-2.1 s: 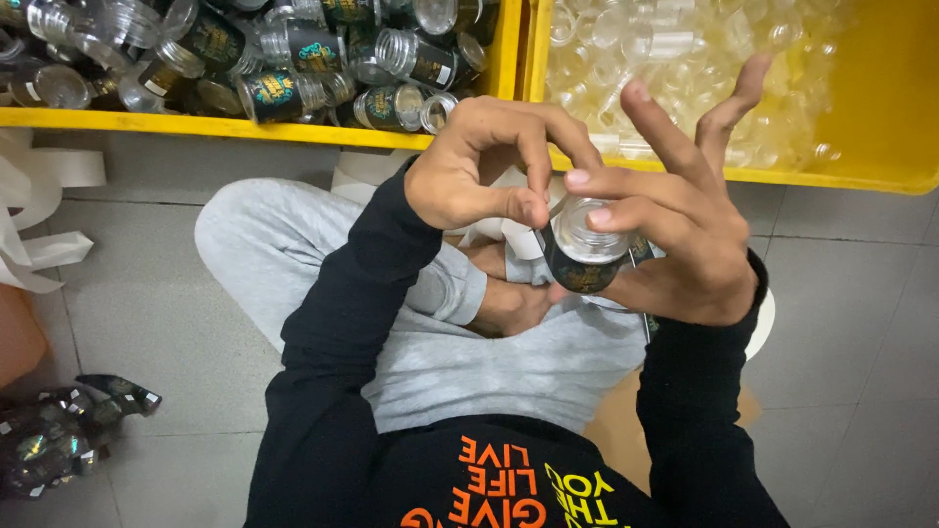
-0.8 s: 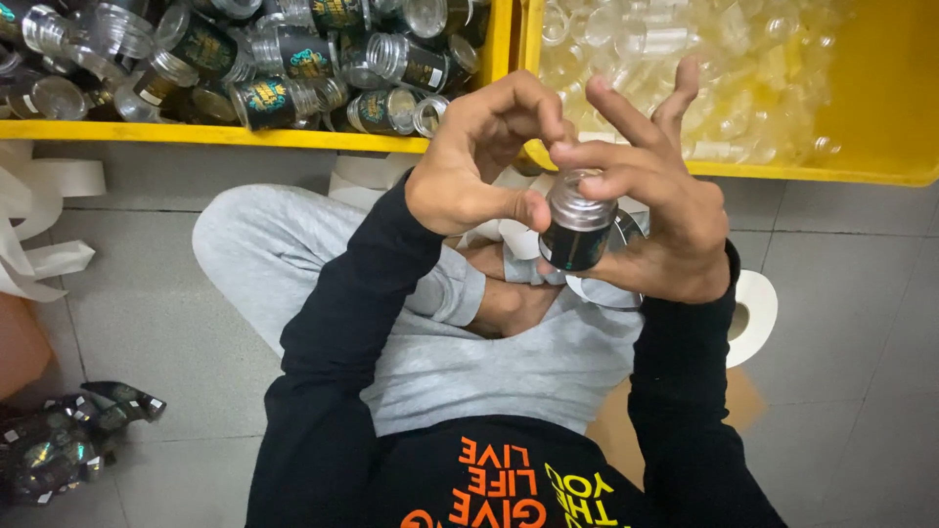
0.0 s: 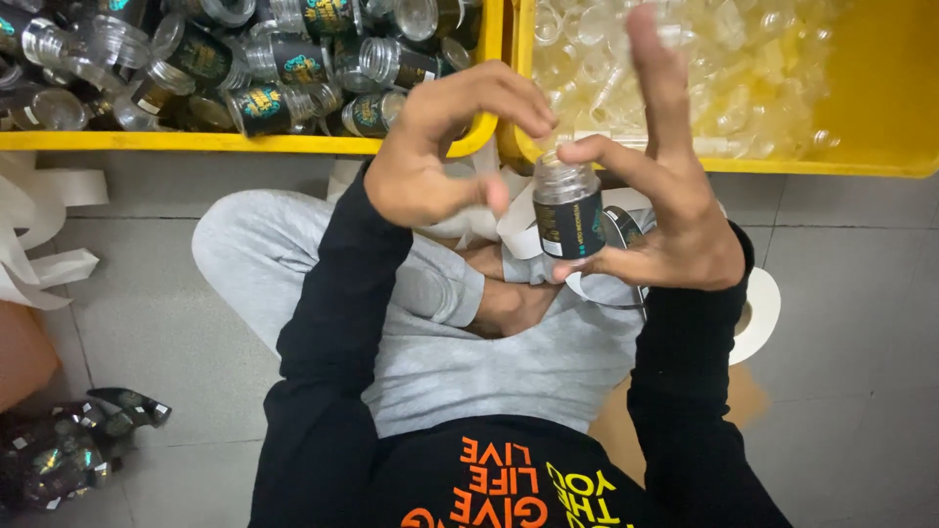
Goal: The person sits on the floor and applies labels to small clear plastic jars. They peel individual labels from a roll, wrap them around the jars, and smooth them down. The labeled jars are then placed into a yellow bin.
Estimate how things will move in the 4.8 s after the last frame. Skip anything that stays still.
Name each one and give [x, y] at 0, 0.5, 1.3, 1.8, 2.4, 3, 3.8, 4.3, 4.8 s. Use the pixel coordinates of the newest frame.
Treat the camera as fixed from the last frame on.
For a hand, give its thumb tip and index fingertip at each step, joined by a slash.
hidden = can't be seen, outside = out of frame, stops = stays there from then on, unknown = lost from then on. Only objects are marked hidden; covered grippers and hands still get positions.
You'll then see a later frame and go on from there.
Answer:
clear plastic jar with black label: [568, 207] [549, 124] [563, 129] [564, 131] [548, 129] [543, 135] stops
left hand: [526, 204]/[538, 139] [546, 152]/[520, 128] [568, 159]/[567, 134] [543, 154]/[570, 133] [544, 163]/[556, 152] [546, 186]/[566, 139] [542, 195]/[568, 140] [544, 177]/[563, 156] [528, 178]/[566, 144]
right hand: [540, 267]/[552, 168] [587, 212]/[633, 199] [584, 152]/[586, 178] [566, 170]/[592, 175] [574, 166]/[583, 187] [562, 159]/[578, 191] [548, 166]/[566, 176] [557, 172]/[561, 177] [555, 158]/[569, 176]

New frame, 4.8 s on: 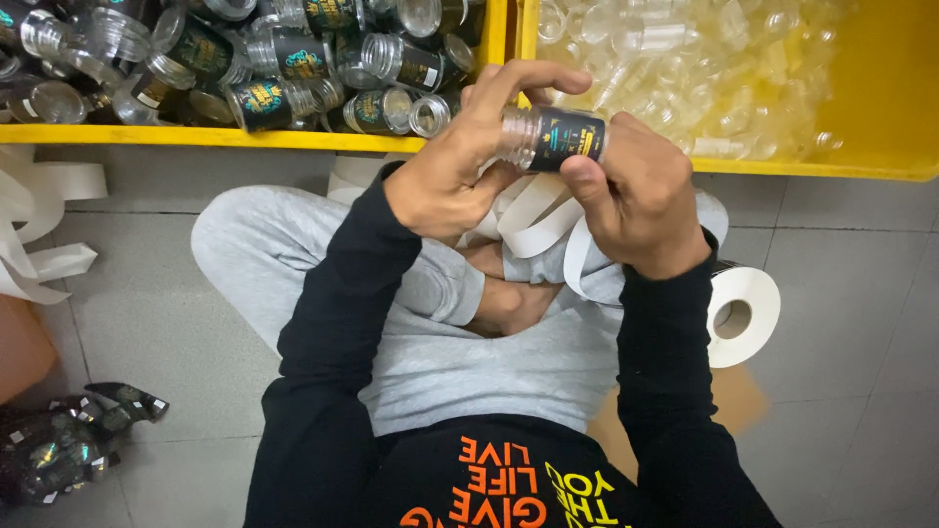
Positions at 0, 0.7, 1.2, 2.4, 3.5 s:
left hand: [534, 177]/[573, 144] [551, 181]/[562, 167] [532, 203]/[577, 156] [566, 180]/[545, 134] [577, 211]/[538, 121]
right hand: [562, 158]/[575, 176] [568, 179]/[566, 187] [555, 169]/[576, 187] [541, 202]/[553, 204] [532, 197]/[616, 203]

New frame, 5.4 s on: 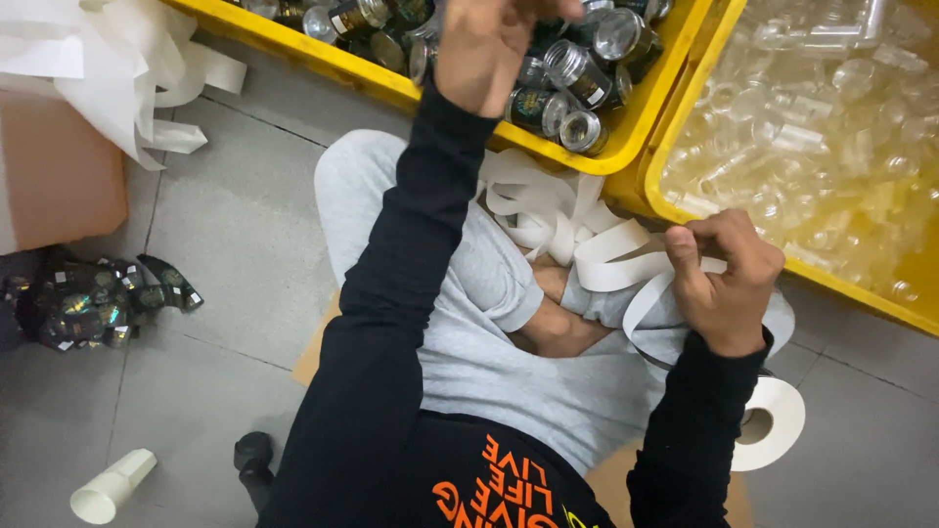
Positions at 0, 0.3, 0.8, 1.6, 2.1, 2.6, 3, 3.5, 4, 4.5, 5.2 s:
strip of black labels on white backing: [640, 308] [640, 308] [693, 315] [750, 271] [764, 297] [741, 257] [740, 235] [789, 226] [789, 220] [786, 273] [756, 275]
black label with teal and gold print: hidden hidden hidden [735, 272] [751, 294] [772, 327] [762, 294] [832, 275] [828, 279] [791, 289] [752, 262]
left hand: outside [605, 45]/[621, 26] [658, 105]/[656, 85] [665, 279]/[709, 221] [692, 282]/[751, 244] [692, 245]/[733, 180] [658, 175]/[691, 111] [644, 164]/[683, 80] [650, 156]/[687, 108] [671, 159]/[711, 108] [751, 280]/[755, 255]
right hand: [670, 227]/[685, 238] [684, 291]/[712, 285] [668, 363]/[709, 330] [708, 320]/[775, 293] [783, 351]/[841, 305] [761, 320]/[803, 271] [767, 332]/[776, 296] [896, 337]/[890, 324] [903, 353]/[880, 334] [856, 370]/[852, 344] [748, 291]/[742, 281]

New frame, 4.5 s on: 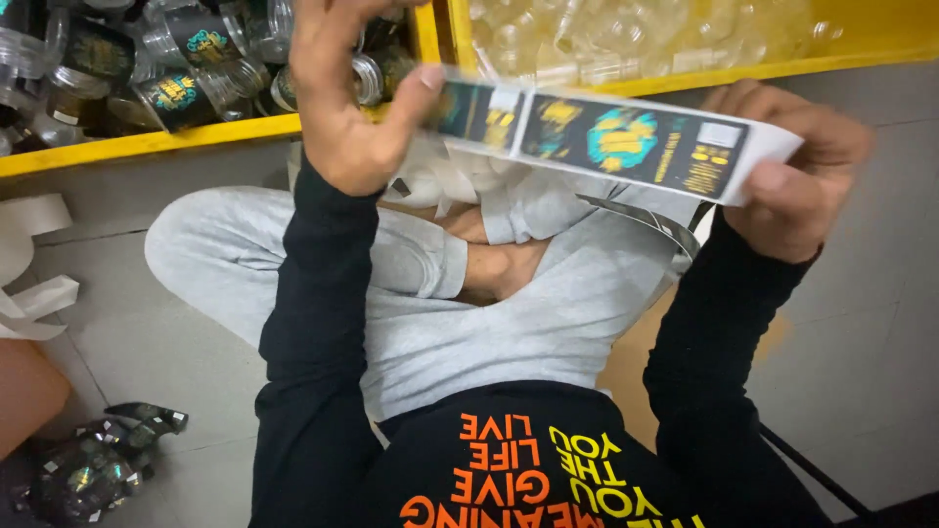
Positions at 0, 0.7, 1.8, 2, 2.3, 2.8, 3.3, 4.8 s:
strip of black labels on white backing: [602, 135] [562, 160] [548, 149] [555, 153] [549, 154] [565, 123] [621, 78] [554, 225]
black label with teal and gold print: [631, 142] [567, 140] [548, 122] [543, 125] [535, 130] [452, 102] [413, 98] [495, 136]
left hand: [433, 73]/outside [551, 172]/[559, 134] [528, 153]/[520, 96] [540, 183]/[537, 109] [519, 168]/[515, 97] [414, 97]/[375, 29] [288, 84]/outside [469, 149]/[459, 86]
right hand: [753, 185]/[738, 159] [585, 170]/[588, 157] [543, 157]/[576, 139] [545, 157]/[577, 144] [548, 156]/[579, 145] [595, 117]/[624, 100] [664, 71]/[692, 53] [492, 175]/[547, 90]

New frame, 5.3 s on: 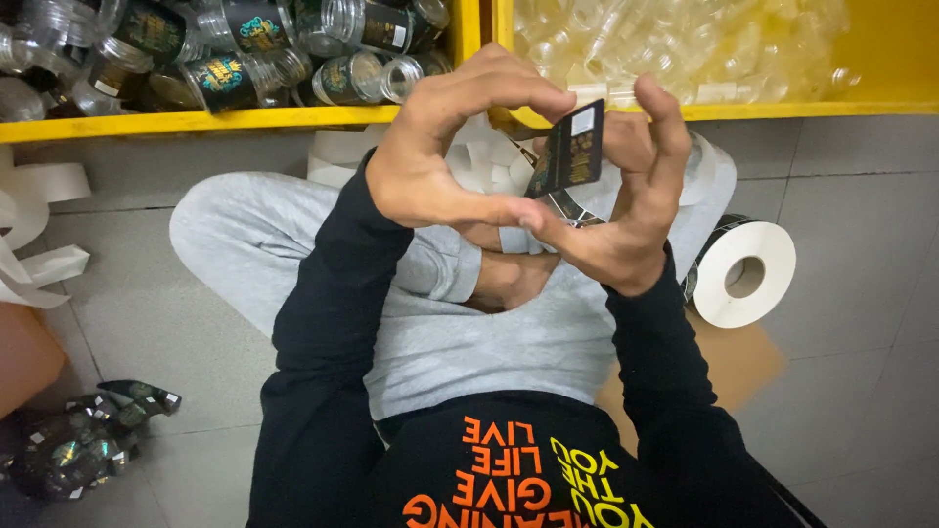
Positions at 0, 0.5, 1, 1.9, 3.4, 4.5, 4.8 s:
black label with teal and gold print: [569, 151] [519, 99] [490, 128] [565, 187] [550, 167] stops
clear plastic jar: hidden hidden hidden [615, 122] [596, 131] [605, 127] [606, 128]
left hand: [534, 222]/[559, 104] [500, 182]/[509, 50] [477, 164]/outside [513, 221]/[546, 162] [507, 201]/[532, 155] [523, 195]/[548, 159] [526, 192]/[551, 144]
right hand: [515, 196]/[633, 89] [574, 154]/[633, 38] [593, 17]/outside [660, 136]/[652, 89] [599, 191]/[646, 95] [601, 202]/[656, 117] [604, 204]/[656, 116]

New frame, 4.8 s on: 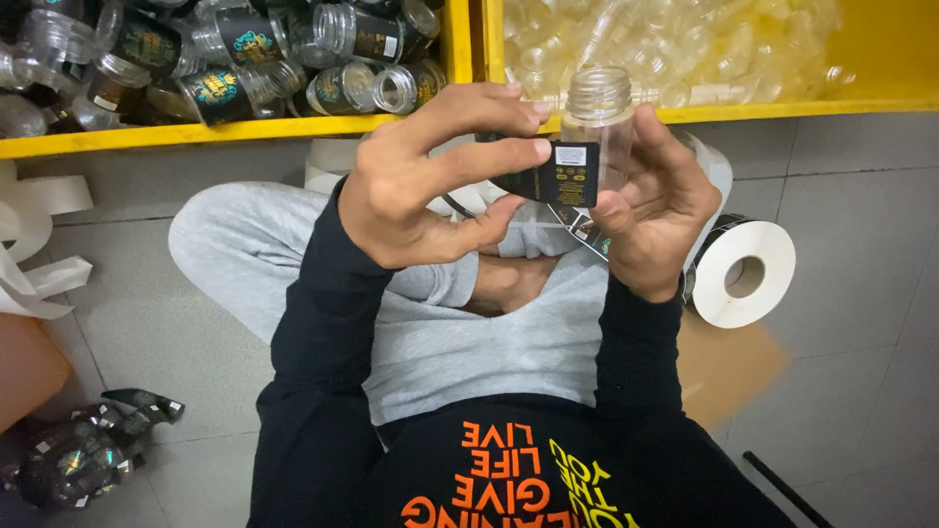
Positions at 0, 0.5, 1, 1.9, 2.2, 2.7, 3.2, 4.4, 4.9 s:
black label with teal and gold print: [546, 170] [518, 145] [513, 134] [541, 151] [547, 160] [558, 180] stops
clear plastic jar: [596, 132] [606, 127] [641, 157] [643, 164] [636, 163] [606, 183] stops
left hand: [517, 198]/[539, 150] [512, 191]/[512, 110] [500, 193]/[503, 93] [523, 203]/[534, 126] [524, 208]/[542, 143] [523, 215]/[550, 175] [517, 209]/[549, 174] stops
right hand: [596, 207]/[645, 119] [596, 202]/[663, 106] [585, 201]/[709, 84] [613, 186]/[687, 98] [634, 217]/[658, 80] [568, 256]/[649, 105] [562, 262]/[641, 120] [558, 260]/[637, 125] [560, 261]/[637, 127]

